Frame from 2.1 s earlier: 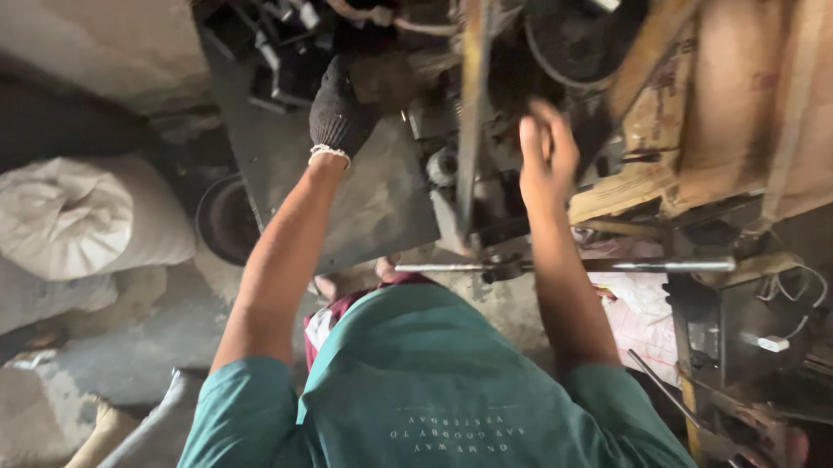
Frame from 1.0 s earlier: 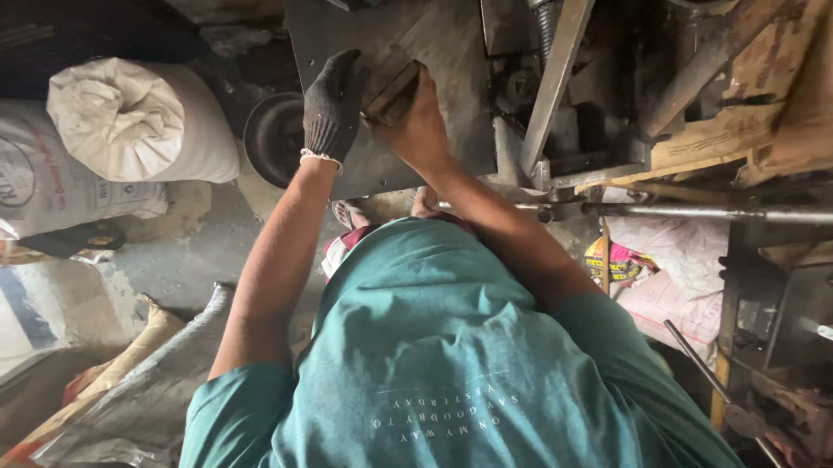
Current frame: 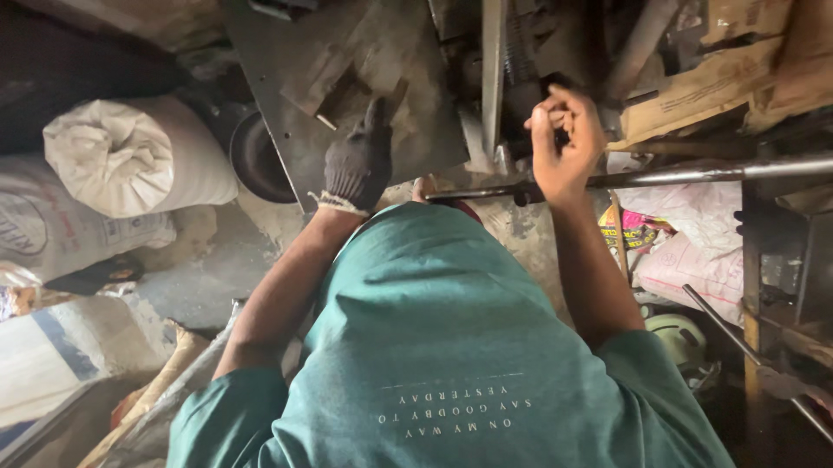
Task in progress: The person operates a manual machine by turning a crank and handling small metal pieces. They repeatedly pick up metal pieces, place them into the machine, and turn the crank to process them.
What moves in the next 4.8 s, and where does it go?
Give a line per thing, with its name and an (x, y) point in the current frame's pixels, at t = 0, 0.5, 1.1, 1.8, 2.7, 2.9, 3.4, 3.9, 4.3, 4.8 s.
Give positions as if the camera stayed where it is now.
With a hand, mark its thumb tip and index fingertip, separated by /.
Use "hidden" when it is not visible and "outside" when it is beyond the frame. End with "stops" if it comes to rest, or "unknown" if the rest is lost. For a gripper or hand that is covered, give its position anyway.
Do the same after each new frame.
steel mold half with pins: (325, 88) (331, 90) (337, 92) (355, 154) (360, 166) (368, 153) (413, 124) (382, 139) (367, 147) (355, 155)
steel mold half block: (391, 101) hidden hidden outside stops
threaded steel clamp screw: (518, 58) (504, 27) (497, 28) (497, 28) (488, 24) (483, 8) (506, 36) outside (483, 36) (483, 36)
left hand: (389, 130)/(379, 97) outside (354, 75)/(350, 28) (391, 179)/(314, 123) (360, 205)/(339, 116) (379, 186)/(350, 115) (407, 180)/(377, 81) (423, 154)/(424, 108) (375, 182)/(347, 116) (359, 178)/(350, 103)
right hand: (532, 113)/(542, 96) (530, 96)/(540, 87) outside outside (529, 100)/(537, 90) (525, 103)/(530, 93) (522, 100)/(529, 89) (520, 97)/(526, 86) (434, 153)/(430, 141) (367, 134)/(364, 136)

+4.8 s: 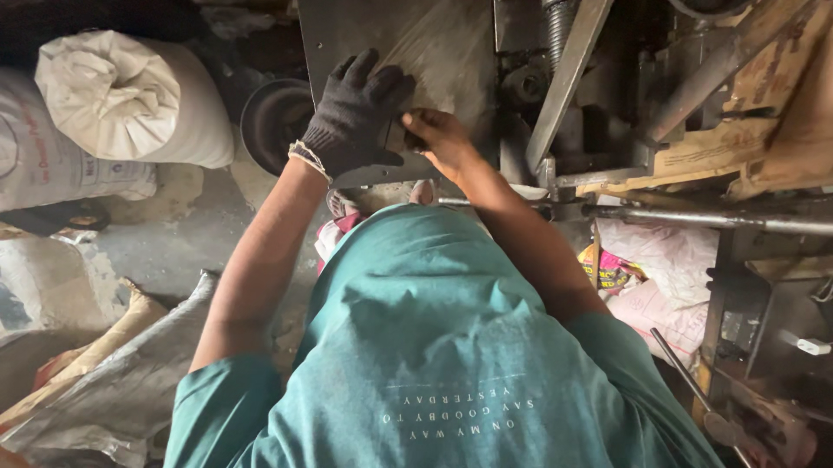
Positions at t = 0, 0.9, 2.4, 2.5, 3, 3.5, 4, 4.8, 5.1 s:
steel mold half with pins: (396, 134) (397, 125) (379, 117) stops
black square frame piece: hidden (410, 136) (455, 147) (455, 147) (427, 151) (424, 163) (417, 134) (369, 125) (355, 129)
left hand: (398, 158)/(413, 79) (408, 149)/(412, 76) (411, 184)/(421, 162) (413, 182)/(423, 170) (395, 197)/(395, 163) (399, 217)/(385, 176) (378, 164)/(387, 145) (381, 189)/(378, 166) (361, 176)/(352, 150)
right hand: (408, 117)/(402, 119) (412, 119)/(405, 126) (496, 158)/(472, 147) (493, 160)/(471, 144) (462, 162)/(450, 153) (428, 157)/(427, 140) (451, 149)/(448, 123) (627, 122)/(637, 95) (632, 113)/(616, 120)

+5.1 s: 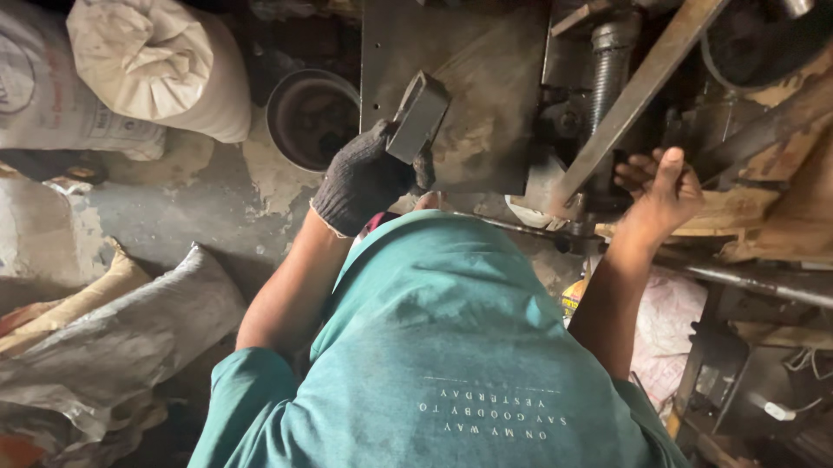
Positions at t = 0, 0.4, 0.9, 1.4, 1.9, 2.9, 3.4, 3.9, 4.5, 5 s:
steel mold half with pins: (431, 113) (431, 113) (431, 113) (431, 113) (431, 113) (431, 113) (431, 113) (453, 124) (463, 121) (479, 100)
steel mold half block: (575, 18) (575, 18) (575, 18) (575, 18) (575, 18) (545, 75) (530, 103) (416, 99) (459, 109) (475, 97)
black square frame piece: (418, 117) (401, 113) (355, 52) outside hidden hidden hidden hidden hidden hidden
left hand: (413, 163)/(411, 137) (398, 161)/(397, 135) (338, 75)/(355, 79) outside outside (638, 34)/outside (536, 145)/(527, 139) (429, 97)/(431, 79) (453, 139)/(435, 80) (478, 134)/(448, 83)
right hand: (675, 149)/(656, 154) (684, 147)/(657, 173) (652, 159)/(690, 131) (634, 154)/(639, 147) (640, 152)/(642, 145) (640, 150)/(644, 147) (558, 143)/(548, 127) (469, 122)/(460, 119) (517, 149)/(507, 129) (625, 161)/(638, 144)

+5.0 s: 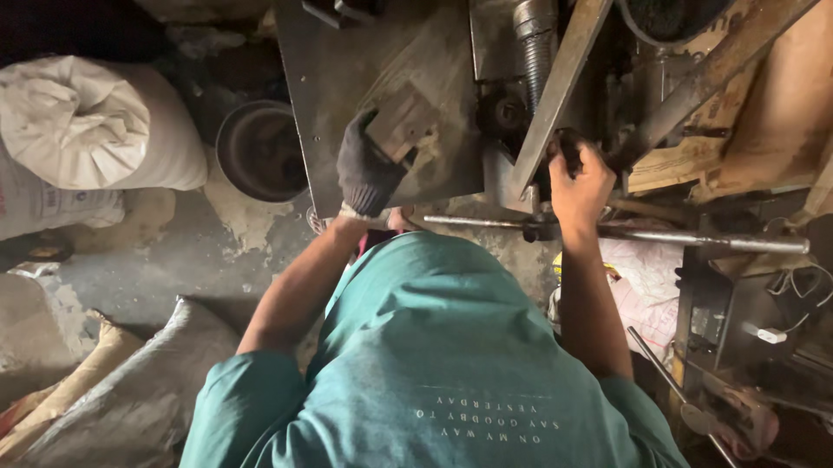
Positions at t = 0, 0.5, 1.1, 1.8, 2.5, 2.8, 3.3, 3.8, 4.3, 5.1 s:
steel mold half with pins: (402, 125) (486, 2) outside outside outside stops
steel mold half block: (405, 116) (484, 0) outside outside outside stops
threaded steel clamp screw: (536, 68) (536, 68) (536, 68) (536, 68) (536, 68) (536, 68) (536, 68) (536, 68) (536, 68) (510, 72)
left hand: (413, 154)/(369, 111) (486, 34)/outside outside (461, 31)/(462, 8) (386, 165)/(385, 137) (358, 174)/(358, 154) (349, 168)/(355, 150) (348, 166)/(353, 148) (344, 165)/(349, 148) (351, 166)/(358, 151)
right hand: (560, 154)/(569, 135) (561, 147)/(563, 139) (567, 48)/(570, 33) outside outside outside (583, 55)/(581, 62) (813, 49)/outside outside (554, 150)/(553, 154)

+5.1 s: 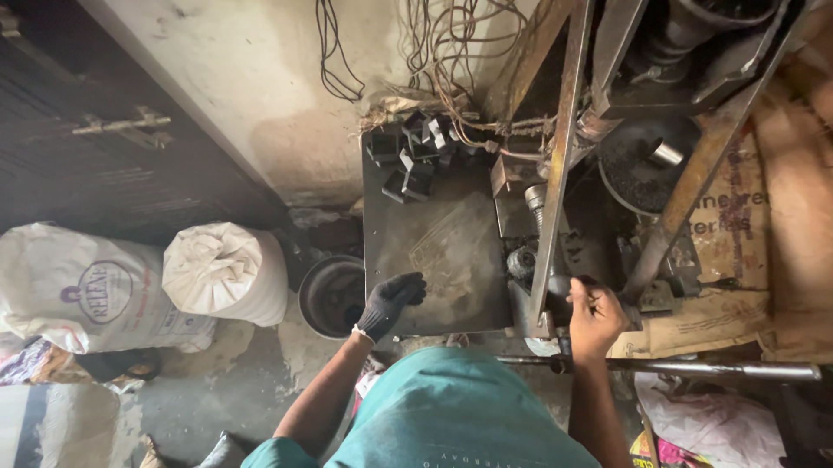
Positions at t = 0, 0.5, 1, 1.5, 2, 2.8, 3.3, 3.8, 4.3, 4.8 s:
long steel crank bar: (651, 367) (651, 367) (651, 367) (651, 367) (651, 367) (651, 367) (645, 339) (547, 350) (641, 359) (642, 362)
threaded steel clamp screw: (539, 224) (538, 227) (537, 222) (538, 220) (540, 230) (537, 246) (562, 237) stops
left hand: (414, 286)/(421, 276) (412, 285)/(419, 277) (412, 286)/(420, 275) (453, 240)/(455, 232) (508, 178)/(504, 176) (516, 187)/(509, 192) (452, 256)/(457, 242) (416, 298)/(413, 282) (436, 303)/(435, 289) (500, 373)/(489, 362)
right hand: (580, 281)/(580, 285) (568, 279)/(577, 288) (577, 276)/(581, 272) (569, 277)/(573, 275) (576, 281)/(579, 280) (559, 286)/(563, 289) (660, 339)/(672, 329) (635, 341)/(678, 325) (611, 379)/(592, 381) (811, 332)/(799, 324)

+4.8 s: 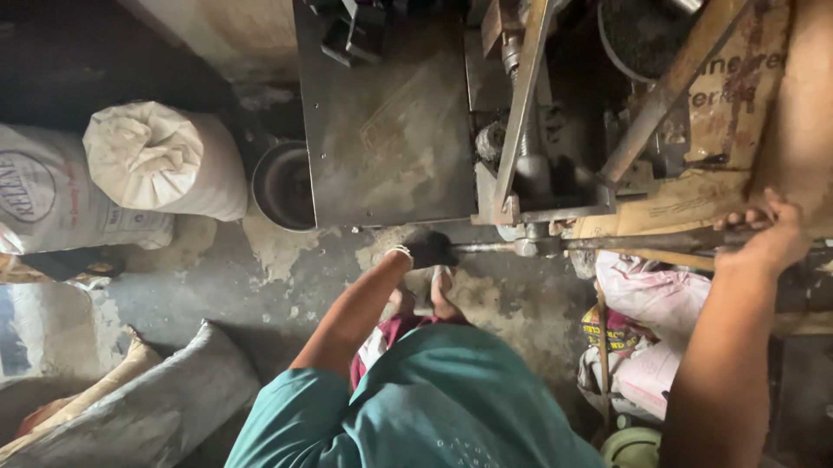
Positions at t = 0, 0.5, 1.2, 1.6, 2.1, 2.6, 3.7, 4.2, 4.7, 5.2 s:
long steel crank bar: (599, 243) (574, 230) (536, 235) (516, 241) (502, 242) (506, 244) (513, 245) stops
left hand: (455, 264)/(446, 254) (436, 263)/(423, 253) (431, 276)/(408, 244) (437, 270)/(426, 260) (435, 273)/(417, 263) (446, 269)/(426, 263) stops
right hand: (781, 200)/(770, 192) (778, 187)/(761, 196) (700, 202)/(694, 204) (713, 138)/(720, 124) (669, 104)/(672, 89) (675, 97)/(680, 86) (677, 95)/(676, 90) (675, 96)/(676, 90) (680, 95)/(681, 90) (682, 95)/(682, 91)

